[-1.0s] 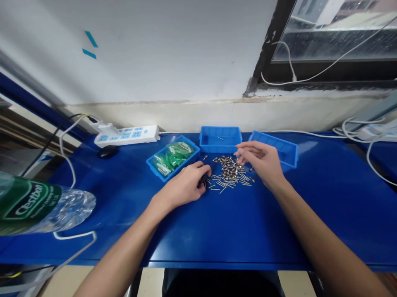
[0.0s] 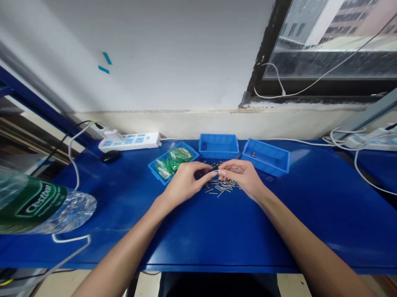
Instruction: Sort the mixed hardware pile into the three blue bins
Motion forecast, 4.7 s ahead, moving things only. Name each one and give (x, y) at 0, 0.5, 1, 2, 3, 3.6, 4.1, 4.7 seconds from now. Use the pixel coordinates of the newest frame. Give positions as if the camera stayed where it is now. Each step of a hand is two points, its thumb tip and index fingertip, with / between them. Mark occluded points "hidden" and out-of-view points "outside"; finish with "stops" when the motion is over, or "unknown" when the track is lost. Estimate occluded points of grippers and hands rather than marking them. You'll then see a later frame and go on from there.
thin silver pin: hidden hidden hidden hidden hidden (205, 190) (212, 173) (215, 180)
left hand: (216, 173)/(215, 170) (191, 184)/(205, 178) (212, 171)/(212, 172) (202, 181)/(209, 185) (211, 190)/(208, 175) (201, 186)/(201, 192) (208, 175)/(208, 177) (214, 182)/(212, 182)
right hand: (220, 172)/(219, 167) (229, 162)/(228, 148) (220, 175)/(219, 166) (224, 162)/(224, 148) (221, 167)/(218, 159) (229, 161)/(227, 150) (218, 178)/(215, 172) (216, 182)/(216, 178)

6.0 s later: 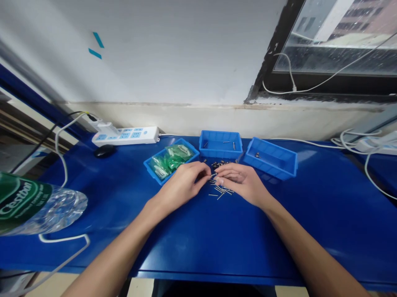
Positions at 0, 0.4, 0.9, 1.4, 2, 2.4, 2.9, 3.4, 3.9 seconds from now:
right hand: (217, 182)/(215, 172) (226, 173)/(223, 158) (227, 171)/(224, 162) (223, 179)/(220, 173) (228, 171)/(227, 153) (219, 177)/(217, 170) (225, 168)/(222, 159) (230, 166)/(227, 153) (227, 170)/(224, 160)

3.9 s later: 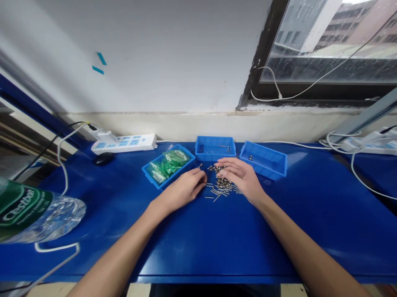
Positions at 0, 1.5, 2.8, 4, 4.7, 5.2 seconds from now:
left hand: (205, 183)/(207, 186) (206, 181)/(207, 183) (207, 184)/(206, 187) (211, 191)/(212, 184) (209, 186)/(209, 189) (207, 184)/(206, 187)
right hand: (221, 173)/(218, 163) (221, 172)/(217, 167) (221, 172)/(218, 165) (225, 169)/(222, 153) (226, 169)/(222, 161) (225, 169)/(222, 162)

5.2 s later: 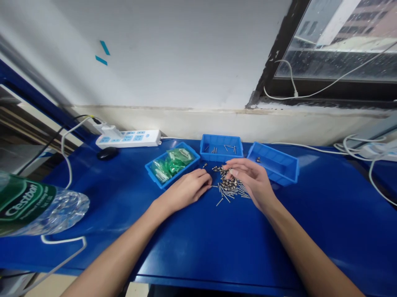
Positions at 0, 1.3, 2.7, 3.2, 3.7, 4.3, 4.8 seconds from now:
thin silver pin: hidden hidden hidden hidden hidden (207, 204) (206, 194)
left hand: (211, 185)/(210, 188) (218, 192)/(217, 184) (214, 191)/(217, 188) (213, 180)/(214, 181) (215, 184)/(212, 175) (203, 198)/(207, 199) (205, 196)/(204, 198)
right hand: (232, 171)/(229, 164) (224, 179)/(222, 172) (235, 172)/(231, 164) (232, 174)/(228, 168) (221, 189)/(219, 176) (229, 175)/(228, 154) (231, 174)/(229, 160)

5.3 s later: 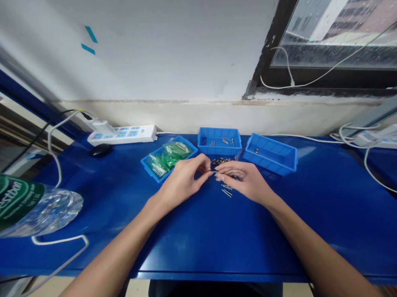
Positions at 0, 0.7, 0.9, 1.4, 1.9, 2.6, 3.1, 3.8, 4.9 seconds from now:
thin silver pin: hidden hidden hidden hidden hidden hidden (216, 187) (216, 171) hidden
left hand: (211, 173)/(211, 172) (215, 181)/(217, 183) (208, 180)/(213, 180) (210, 172)/(214, 172) (214, 175)/(215, 168) (209, 184)/(209, 185) (216, 191)/(213, 185) (215, 173)/(214, 164) (215, 182)/(218, 182)
right hand: (219, 178)/(216, 171) (231, 163)/(230, 148) (231, 164)/(229, 150) (224, 171)/(221, 163) (222, 177)/(217, 169) (230, 164)/(231, 139) (233, 162)/(229, 150) (220, 177)/(216, 171) (230, 166)/(227, 151)

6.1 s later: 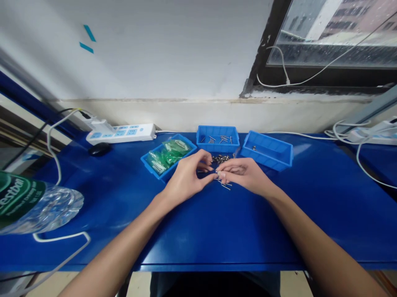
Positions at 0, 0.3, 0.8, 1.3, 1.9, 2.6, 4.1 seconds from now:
small dark metal screw: (219, 174) (256, 141) (265, 150) stops
left hand: (216, 176)/(213, 164) (204, 183)/(214, 172) (207, 172)/(208, 162) (214, 175)/(211, 164) (217, 184)/(221, 179) (212, 170)/(213, 163) (214, 176)/(214, 177)
right hand: (220, 174)/(217, 171) (256, 140)/(261, 133) (228, 160)/(226, 154) (220, 174)/(218, 171) (231, 159)/(228, 144) (222, 169)/(218, 162) (228, 165)/(223, 153)

